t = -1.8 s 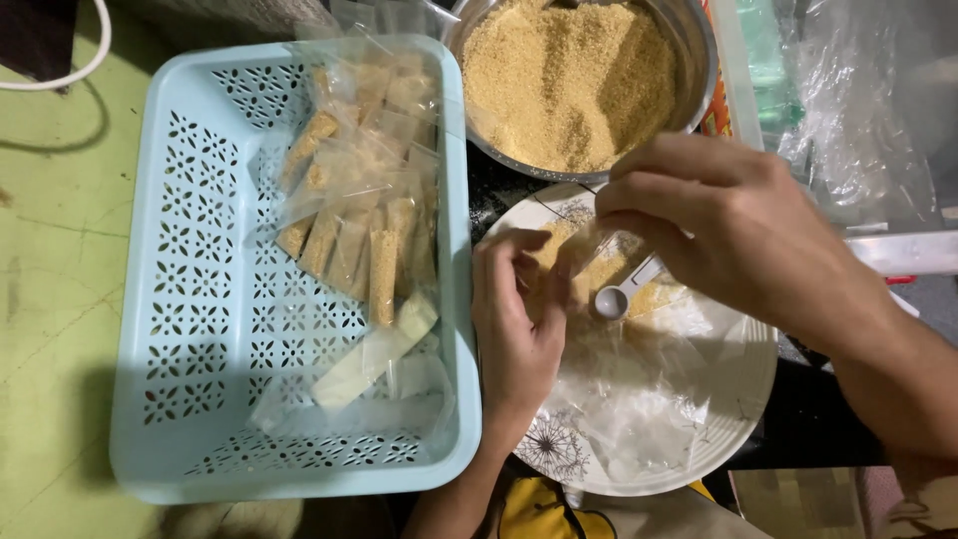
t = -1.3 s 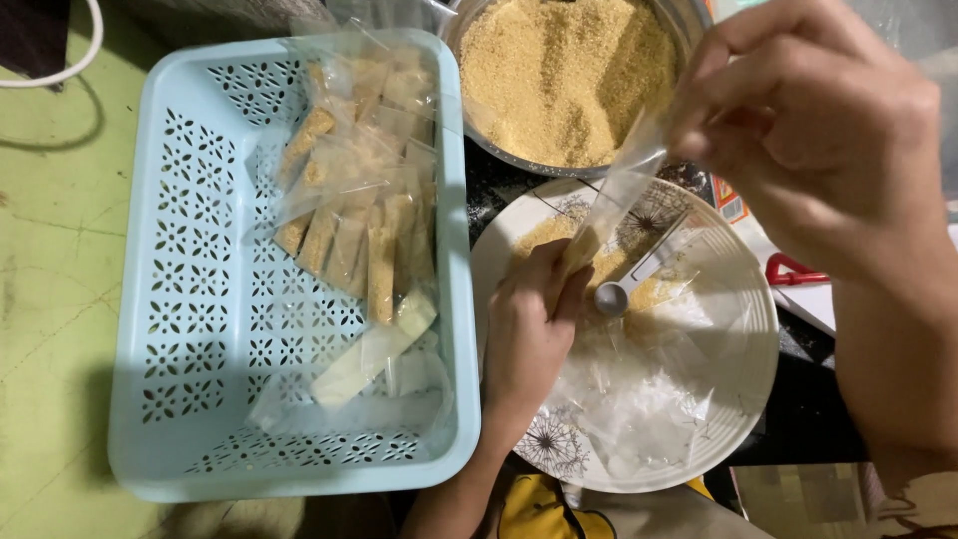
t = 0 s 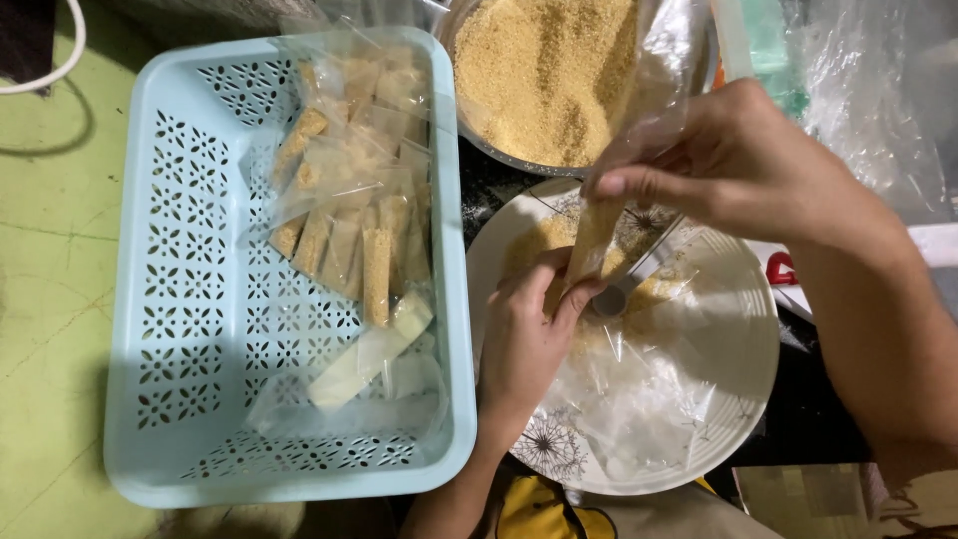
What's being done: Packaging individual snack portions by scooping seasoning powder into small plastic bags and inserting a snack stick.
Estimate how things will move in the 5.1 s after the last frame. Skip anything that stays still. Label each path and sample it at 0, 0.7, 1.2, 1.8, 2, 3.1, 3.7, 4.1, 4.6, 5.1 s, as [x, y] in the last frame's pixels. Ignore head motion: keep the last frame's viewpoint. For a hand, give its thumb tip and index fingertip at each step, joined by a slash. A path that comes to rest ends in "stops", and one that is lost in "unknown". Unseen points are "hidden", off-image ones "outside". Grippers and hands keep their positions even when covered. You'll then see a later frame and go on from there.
small clear plastic bag of powder: [596, 234] [603, 230] [627, 234] [653, 238] [631, 239] [411, 240] stops
left hand: [597, 286]/[583, 263] [598, 287]/[576, 309] [605, 292]/[587, 261] [588, 283]/[586, 269] [584, 282]/[571, 225] [387, 344]/[392, 286] [569, 278]/[571, 242] [550, 244]/[554, 211] [585, 268]/[558, 215] [577, 258]/[556, 221]
right hand: [611, 195]/[606, 197] [613, 142]/[594, 172] [640, 152]/[623, 157] [657, 156]/[642, 152] [644, 154]/[626, 141] [485, 146]/[413, 129] [622, 298]/[604, 305] [610, 344]/[613, 333] [644, 301]/[638, 284] [674, 221]/[679, 220]

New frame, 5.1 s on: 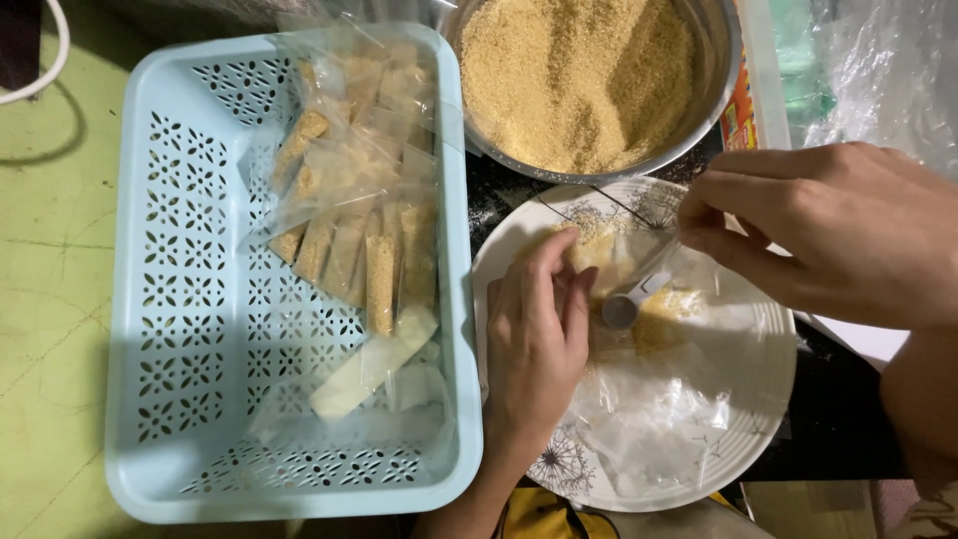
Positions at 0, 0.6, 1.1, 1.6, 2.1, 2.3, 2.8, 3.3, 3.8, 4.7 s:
small clear plastic bag: [647, 273] [612, 302] [602, 311] [612, 308] [609, 317] [610, 320] [648, 273] [601, 283] [625, 280] [601, 273]
left hand: [589, 273]/[568, 235] [609, 296]/[567, 250] [580, 286]/[583, 277] [591, 292]/[574, 307] [566, 296]/[580, 304] [556, 292]/[574, 286] [547, 461]/[600, 403] [608, 290]/[593, 303] [641, 324]/[623, 276] [610, 296]/[596, 291]
right hand: [693, 235]/[698, 233] [612, 294]/[609, 284] [605, 299]/[654, 319] [606, 311]/[616, 293] [608, 328]/[607, 321] [592, 347]/[629, 316] [685, 221]/[679, 212] [610, 296]/[599, 284] [648, 236]/[648, 230] [628, 273]/[622, 237]

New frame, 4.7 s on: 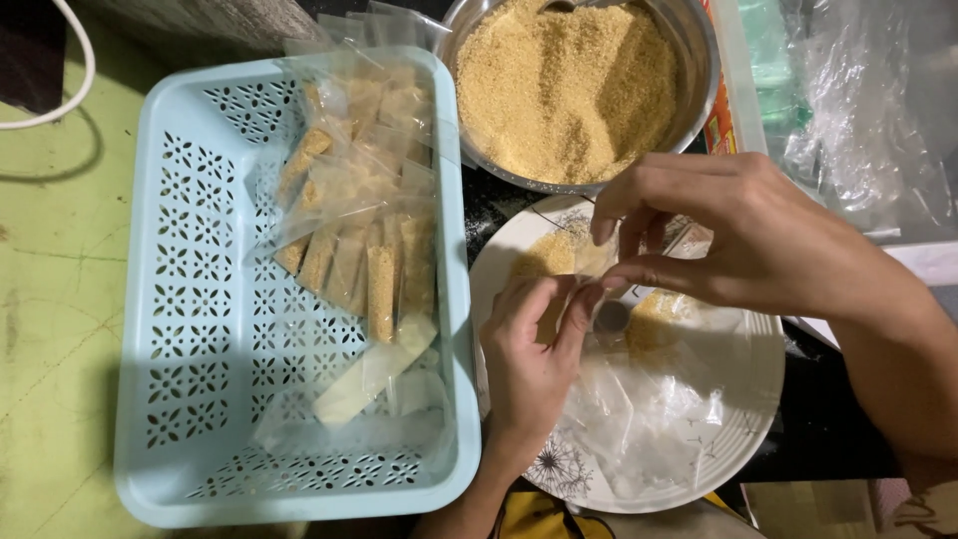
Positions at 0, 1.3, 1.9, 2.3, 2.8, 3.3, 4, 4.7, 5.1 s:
small clear plastic bag: [590, 277] [575, 285] [560, 271] [581, 265] [590, 270] [576, 280] [583, 269] [580, 269] [591, 263]
small gray measuring spoon: [617, 310] [597, 61] [592, 109] [592, 136] [656, 201] [647, 209] [621, 130] [584, 124] [641, 175]
left hand: [599, 299]/[587, 295] [579, 290]/[573, 286] [559, 274]/[568, 266] [575, 280]/[575, 270] [590, 285]/[574, 288] [592, 285]/[583, 274] [594, 293]/[583, 266] stops
right hand: [615, 276]/[608, 242] [618, 60]/[624, 65] [625, 98]/[619, 117] [624, 140]/[611, 134] [689, 230]/[667, 181] [683, 218]/[660, 195] [665, 109]/[647, 109] [618, 126]/[603, 123] [678, 189]/[652, 164]

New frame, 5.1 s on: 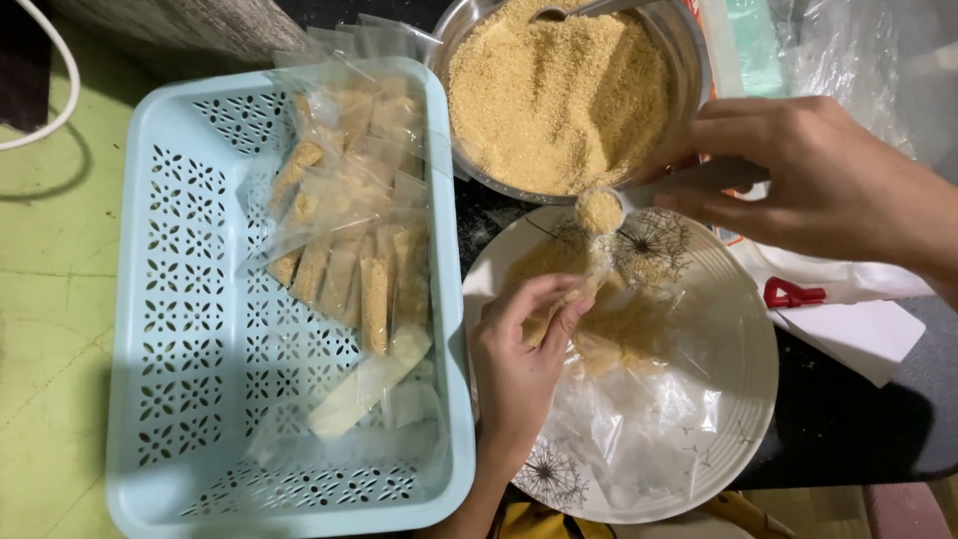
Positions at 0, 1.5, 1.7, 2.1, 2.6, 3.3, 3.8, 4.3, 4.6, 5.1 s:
small clear plastic bag: [585, 279] [585, 296] stops
small gray measuring spoon: [632, 199] [663, 250] [657, 246] [656, 250] [648, 244] [649, 249] [650, 246] [651, 252] [647, 250] [636, 260]
right hand: [670, 206]/[645, 181] [700, 243]/[673, 222] [694, 242]/[671, 215] [689, 246]/[664, 224] [683, 238]/[662, 215] [682, 240]/[662, 224] [685, 239]/[664, 216] [686, 242]/[665, 226] [678, 243]/[665, 224] [694, 252]/[671, 240]

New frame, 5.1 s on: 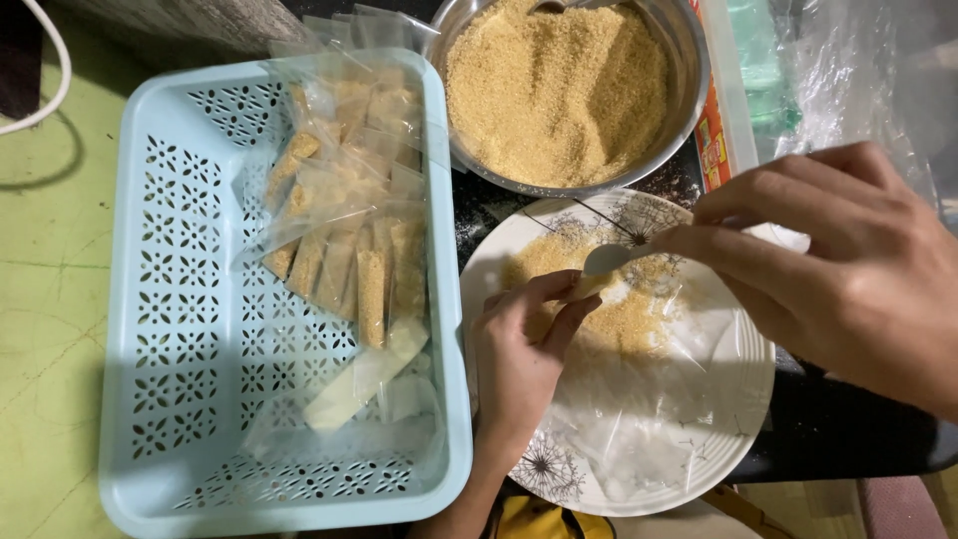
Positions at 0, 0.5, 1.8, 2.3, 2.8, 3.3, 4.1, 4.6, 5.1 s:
small clear plastic bag: [584, 287] [596, 293] [576, 285] [579, 282] [556, 303] [559, 293] [564, 277] [566, 276] [568, 292]
small gray measuring spoon: [635, 252] [584, 117] [638, 240] [634, 249] [624, 263] [603, 293] [550, 125] [589, 149] [632, 218]
left hand: [592, 300]/[575, 278] [602, 312]/[587, 279] [566, 308]/[564, 268] [592, 304]/[575, 270] [588, 302]/[567, 274] [583, 308]/[574, 264] [583, 298]/[570, 273] [586, 298]/[568, 269] [598, 299]/[577, 267]
right hand: [693, 243]/[669, 232] [603, 115]/[596, 103] [680, 240]/[652, 215] [693, 234]/[658, 229] [662, 284]/[635, 245] [623, 270]/[594, 272] [606, 114]/[555, 113] [627, 152]/[590, 137] [679, 212]/[633, 202]

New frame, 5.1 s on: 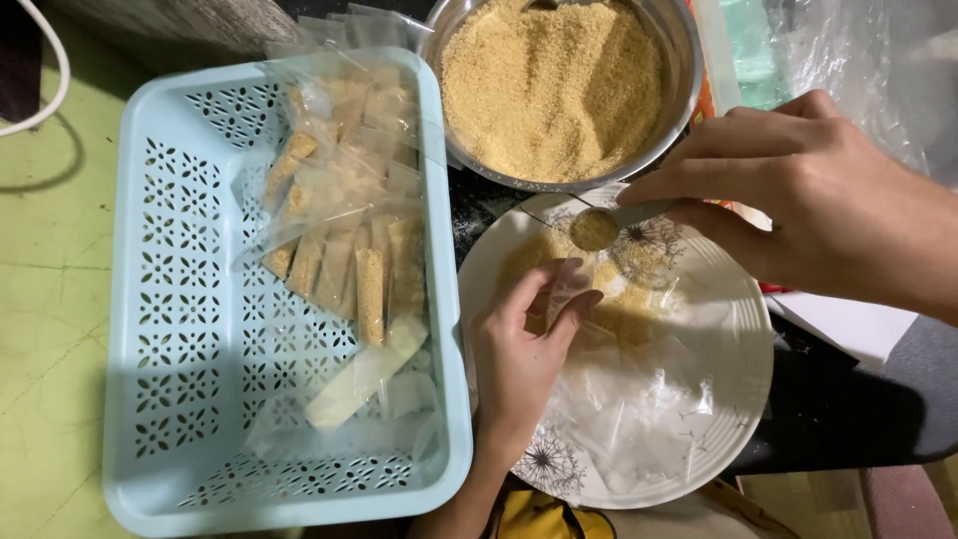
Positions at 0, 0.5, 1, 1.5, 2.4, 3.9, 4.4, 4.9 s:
small gray measuring spoon: [627, 217] [622, 227] [609, 236] [576, 125] [623, 211] [611, 226] [592, 196] [546, 147]
right hand: [674, 210]/[628, 200] [685, 202]/[628, 211] [710, 204]/[621, 212] [619, 113]/[577, 115] [659, 215]/[625, 191] [638, 216]/[614, 211] [643, 176]/[618, 181] [564, 138]/[548, 137]

